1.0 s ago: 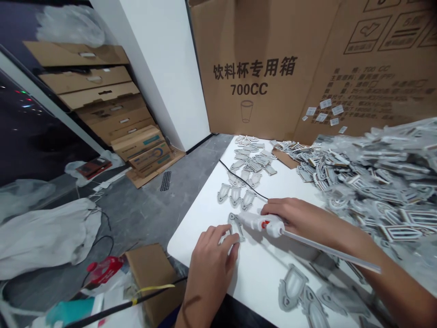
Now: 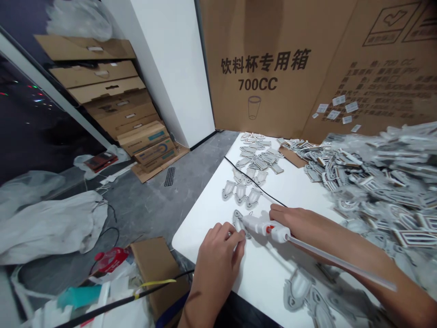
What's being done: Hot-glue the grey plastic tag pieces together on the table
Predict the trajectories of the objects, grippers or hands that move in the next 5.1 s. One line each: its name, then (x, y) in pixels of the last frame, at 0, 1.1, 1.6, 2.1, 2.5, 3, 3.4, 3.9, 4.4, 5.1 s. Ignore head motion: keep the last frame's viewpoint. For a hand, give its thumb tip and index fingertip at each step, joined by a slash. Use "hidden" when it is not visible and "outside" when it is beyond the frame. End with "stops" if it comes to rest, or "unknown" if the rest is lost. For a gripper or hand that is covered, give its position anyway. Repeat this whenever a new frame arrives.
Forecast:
white hot glue gun: (268, 228) (271, 225) (272, 227) (304, 167) (300, 168) (271, 218) (263, 227) stops
grey plastic tag piece: (240, 224) (241, 224) (242, 224) (237, 225) (242, 231) (232, 226) stops
left hand: (240, 240)/(245, 242) (240, 239)/(247, 239) (241, 239)/(246, 240) (240, 238)/(242, 247) (234, 239)/(242, 223) (232, 236)/(236, 225) (233, 236)/(238, 227) stops
right hand: (281, 231)/(280, 238) (281, 230)/(282, 235) (280, 231)/(282, 235) (309, 180)/(305, 181) (307, 182)/(307, 183) (287, 219)/(281, 227) (278, 228)/(274, 237) (278, 230)/(273, 236) (273, 230)/(275, 236) (279, 231)/(275, 234)

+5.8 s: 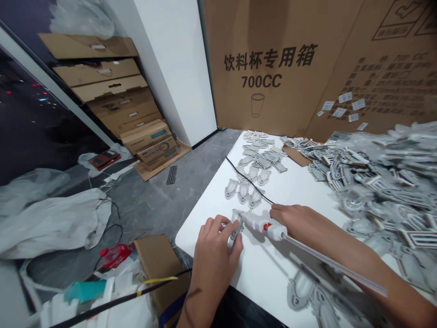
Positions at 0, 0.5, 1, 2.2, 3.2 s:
white hot glue gun: (266, 226) (268, 223) (428, 129) (276, 212) (273, 234)
grey plastic tag piece: (236, 226) (236, 225) (229, 214) (228, 210) (228, 210)
grey plastic tag piece: (312, 221) (312, 221) (312, 221) (254, 234) (244, 226)
left hand: (236, 235)/(242, 226) (236, 235)/(241, 227) (226, 224)/(235, 215) (256, 249)/(260, 248) (244, 239)/(249, 243)
right hand: (284, 229)/(280, 231) (283, 221)/(280, 227) (385, 134)/(361, 147) (288, 213)/(282, 216) (286, 235)/(282, 240)

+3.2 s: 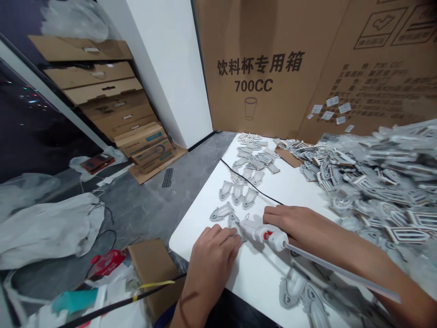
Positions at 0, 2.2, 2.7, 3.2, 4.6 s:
white hot glue gun: (265, 234) (265, 227) (283, 184) (331, 156) (260, 232)
grey plastic tag piece: (237, 228) (236, 226) (235, 227) (257, 242) (231, 233)
left hand: (237, 241)/(242, 244) (235, 242)/(242, 246) (236, 243)/(243, 247) (246, 252)/(256, 224) (235, 242)/(234, 240)
right hand: (277, 236)/(274, 240) (277, 226)/(274, 232) (283, 190)/(284, 193) (308, 164)/(304, 172) (273, 232)/(274, 239)

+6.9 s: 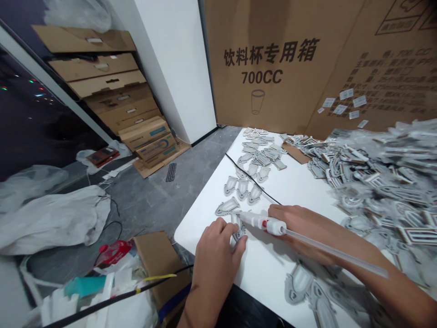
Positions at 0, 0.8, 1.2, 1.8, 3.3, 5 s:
white hot glue gun: (265, 223) (263, 210) (409, 138) (412, 151) (273, 222) hidden
grey plastic tag piece: (238, 227) (237, 224) (238, 223) (252, 207) stops
grey plastic tag piece: (305, 239) (305, 239) (305, 239) (305, 239) (239, 220) (239, 222)
left hand: (240, 237)/(239, 234) (239, 237)/(238, 236) (240, 236)/(241, 234) (291, 238)/(300, 227) (234, 240)/(244, 230) (234, 238)/(244, 240)
right hand: (272, 227)/(279, 236) (275, 211)/(280, 218) (384, 137)/(375, 145) (380, 133)/(377, 138) (279, 228)/(285, 235) unknown

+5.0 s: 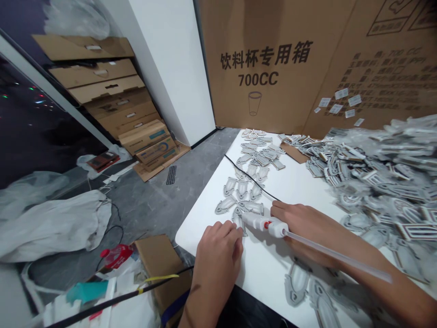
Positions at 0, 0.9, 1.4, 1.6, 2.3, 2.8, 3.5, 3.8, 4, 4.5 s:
white hot glue gun: hidden (374, 143) (321, 156) (281, 197) (266, 233) (266, 231) (265, 229) (265, 227) (264, 221) (255, 205)
grey plastic tag piece: (239, 222) (253, 250) (243, 239) (240, 233) (237, 229) (237, 229) (237, 230) (237, 229) (235, 229) (232, 232)
left hand: (235, 239)/(244, 240) (258, 253)/(261, 245) (250, 252)/(244, 233) (240, 243)/(240, 236) (237, 240)/(238, 236) (237, 241)/(238, 237) (237, 240)/(239, 236) (236, 241)/(239, 236) stops

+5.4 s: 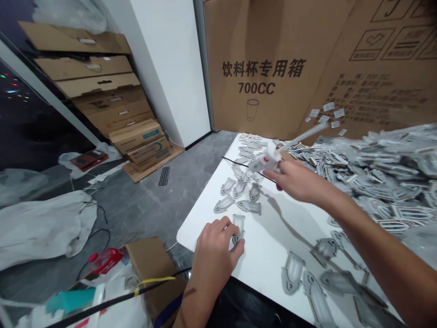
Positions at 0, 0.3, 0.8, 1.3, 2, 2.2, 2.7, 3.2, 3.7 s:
white hot glue gun: (266, 161) (344, 122) outside (417, 110) (409, 111) (398, 113) (390, 114) (382, 117) (372, 120)
grey plastic tag piece: (249, 207) (249, 207) (249, 207) (272, 191) (298, 179) stops
grey plastic tag piece: (238, 229) (240, 226) (260, 220) (291, 203) (314, 187) stops
left hand: (236, 239)/(238, 237) (237, 239)/(240, 235) (249, 228)/(256, 225) (276, 211)/(279, 213) (329, 231)/(332, 217) (321, 220)/(314, 214) (319, 219)/(305, 222) (283, 213)/(278, 230) (281, 217)/(279, 220)
right hand: (263, 171)/(274, 186) (331, 126)/(318, 136) (396, 111)/(396, 106) (388, 112)/(371, 111) (379, 115)/(367, 116) (370, 116)/(359, 117) (362, 119)/(353, 120) (357, 121)/(348, 122) (348, 124)/(340, 126)

